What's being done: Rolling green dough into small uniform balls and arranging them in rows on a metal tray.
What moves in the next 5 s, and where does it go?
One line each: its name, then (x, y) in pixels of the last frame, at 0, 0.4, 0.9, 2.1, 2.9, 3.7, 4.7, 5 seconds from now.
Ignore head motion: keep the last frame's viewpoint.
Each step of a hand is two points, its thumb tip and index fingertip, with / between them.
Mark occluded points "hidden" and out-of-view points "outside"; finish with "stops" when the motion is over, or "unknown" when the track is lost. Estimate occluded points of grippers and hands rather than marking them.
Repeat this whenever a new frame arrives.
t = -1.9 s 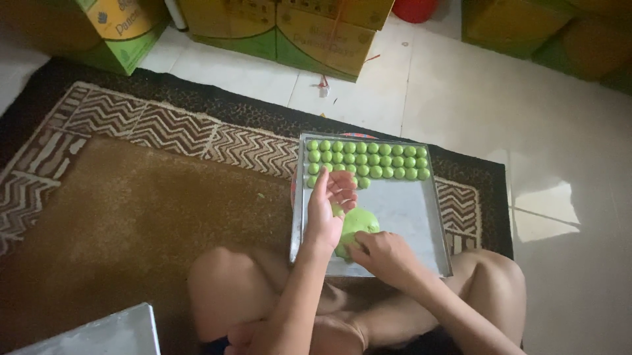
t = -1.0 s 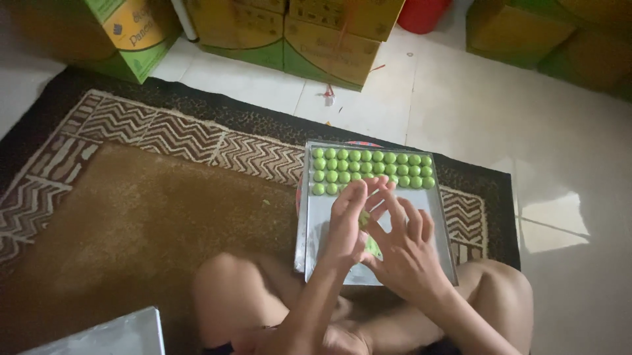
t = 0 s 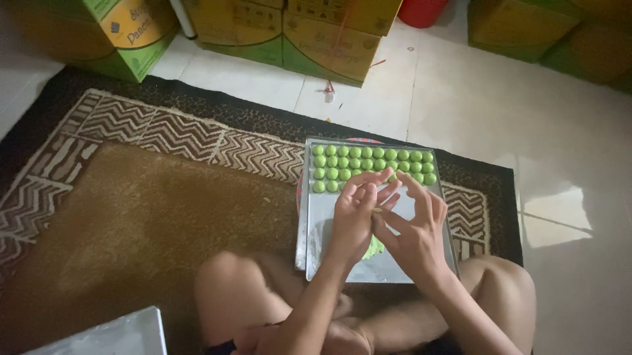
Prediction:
left hand: (373, 183)/(377, 174) (367, 183)/(372, 174) (334, 178)/(339, 163) (345, 179)/(338, 158) (328, 178)/(345, 161) (356, 193)/(391, 170) (364, 208)/(387, 177) (377, 204)/(412, 188)
right hand: (374, 211)/(377, 214) (401, 198)/(397, 202) (379, 242)/(374, 230) (368, 221)/(366, 217) (389, 223)/(382, 211) (360, 241)/(344, 206) (370, 211)/(358, 178) (375, 224)/(356, 208)

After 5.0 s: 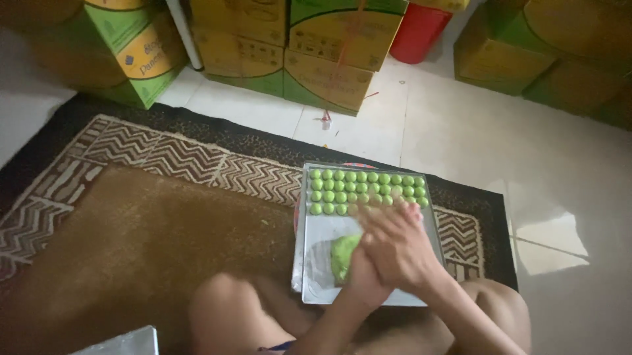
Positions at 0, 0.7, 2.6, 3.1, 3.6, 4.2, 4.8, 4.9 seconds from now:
left hand: (374, 222)/(406, 206) (377, 225)/(404, 209) (355, 212)/(386, 192) (367, 215)/(394, 194) (365, 222)/(388, 192) (353, 214)/(368, 193) (330, 205)/(359, 184) (331, 206)/(360, 185)
right hand: (372, 241)/(354, 226) (364, 260)/(343, 221) (355, 278)/(338, 244) (356, 246)/(344, 208) (366, 252)/(363, 250) (415, 225)/(386, 199) (359, 259)/(360, 229) (360, 259)/(362, 226)

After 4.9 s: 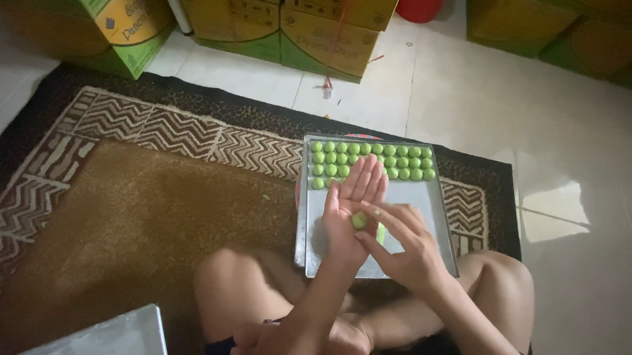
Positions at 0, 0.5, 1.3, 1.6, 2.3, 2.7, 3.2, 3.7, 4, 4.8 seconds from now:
small green dough ball: (359, 221) (359, 222) (361, 223) (364, 230) hidden hidden hidden hidden hidden (371, 232)
left hand: (332, 183)/(363, 160) (331, 183)/(362, 160) (330, 183)/(367, 158) (330, 183)/(366, 158) (370, 208)/(395, 184) (355, 195)/(390, 179) (347, 204)/(394, 171) (344, 225)/(375, 191) (345, 227)/(403, 195) (341, 189)/(377, 179)
right hand: (362, 238)/(365, 205) (368, 236)/(372, 203) (372, 237)/(372, 212) (369, 245)/(372, 226) (355, 222)/(344, 183) (365, 219)/(352, 182) (342, 258)/(327, 210) (344, 277)/(319, 235) (339, 285)/(306, 241) (391, 222)/(391, 201)

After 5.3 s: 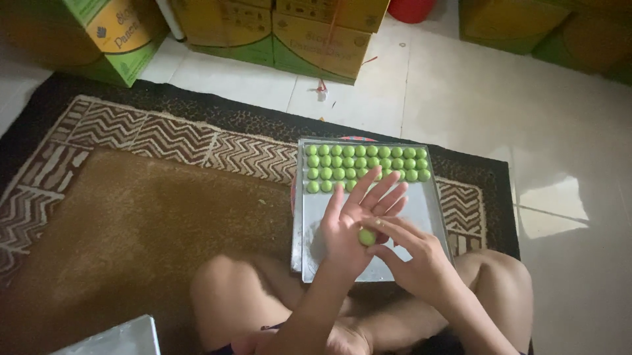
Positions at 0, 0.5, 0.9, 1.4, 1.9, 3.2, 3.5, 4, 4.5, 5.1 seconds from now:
small green dough ball: (367, 237) (398, 203) (378, 185) stops
small green dough piece: hidden hidden hidden hidden hidden hidden hidden hidden (361, 255) (379, 238)
left hand: (340, 187)/(379, 168) (314, 177)/(346, 165) (300, 173)/(332, 165) (301, 170)/(333, 164) (295, 171)/(323, 165) (294, 175)/(326, 172) (305, 177)/(330, 174) (312, 178)/(339, 176) (342, 188)/(372, 190) (341, 189)/(373, 193)
right hand: (372, 252)/(366, 222) (397, 215)/(402, 196) (380, 190)/(382, 176) (377, 190)/(383, 175) (401, 204)/(404, 200) (340, 261)/(366, 259) (339, 257)/(366, 258) (354, 260)/(367, 263) (353, 259)/(369, 266) (387, 254)/(383, 243)

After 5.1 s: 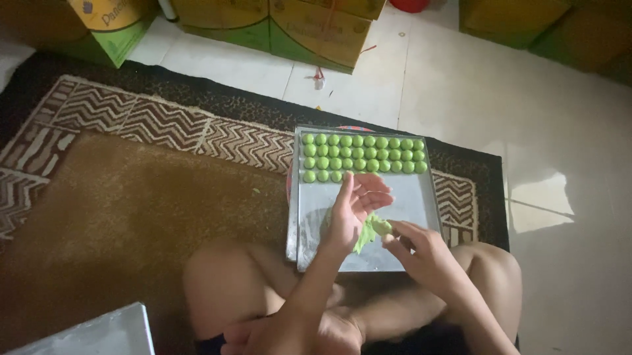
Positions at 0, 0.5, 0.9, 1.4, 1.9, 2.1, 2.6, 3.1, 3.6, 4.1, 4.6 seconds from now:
small green dough piece: (381, 228) (388, 223) (398, 221) (411, 224) (410, 221) (405, 218) (387, 216) (368, 214) hidden hidden hidden
left hand: (345, 177)/(377, 182) (390, 197)/(397, 185) (370, 184)/(372, 168) (397, 217)/(400, 202) (397, 221)/(398, 201) (383, 195)/(395, 186) (369, 182)/(375, 167) (368, 187)/(351, 158) (369, 232)/(358, 196) (350, 191)/(400, 166) (368, 237)/(416, 182)
right hand: (389, 244)/(385, 233) (394, 222)/(381, 242) (403, 226)/(388, 233) (433, 219)/(404, 236) (431, 221)/(409, 240) (415, 225)/(397, 229) (353, 255)/(369, 212) (371, 223)/(367, 180) (362, 231)/(352, 183) (358, 239)/(345, 197) (352, 265)/(338, 222)

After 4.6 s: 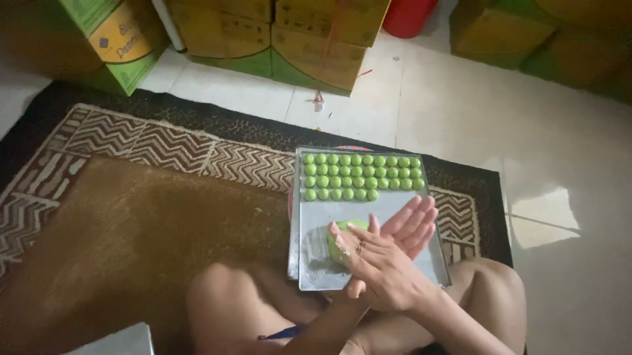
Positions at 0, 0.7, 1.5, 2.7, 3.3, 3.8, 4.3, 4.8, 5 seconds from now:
left hand: (363, 253)/(408, 199) (354, 212)/(391, 189) (354, 212)/(390, 189) (360, 222)/(403, 193) (364, 223)/(391, 191) (367, 223)/(401, 201) (371, 219)/(397, 194) (382, 235)/(391, 191) (379, 221)/(408, 191)
right hand: (350, 281)/(334, 238) (351, 296)/(330, 256) (362, 278)/(338, 228) (358, 283)/(336, 249) (374, 264)/(351, 234) (363, 276)/(344, 240) (381, 239)/(367, 205) (379, 255)/(365, 220) (369, 259)/(354, 222)

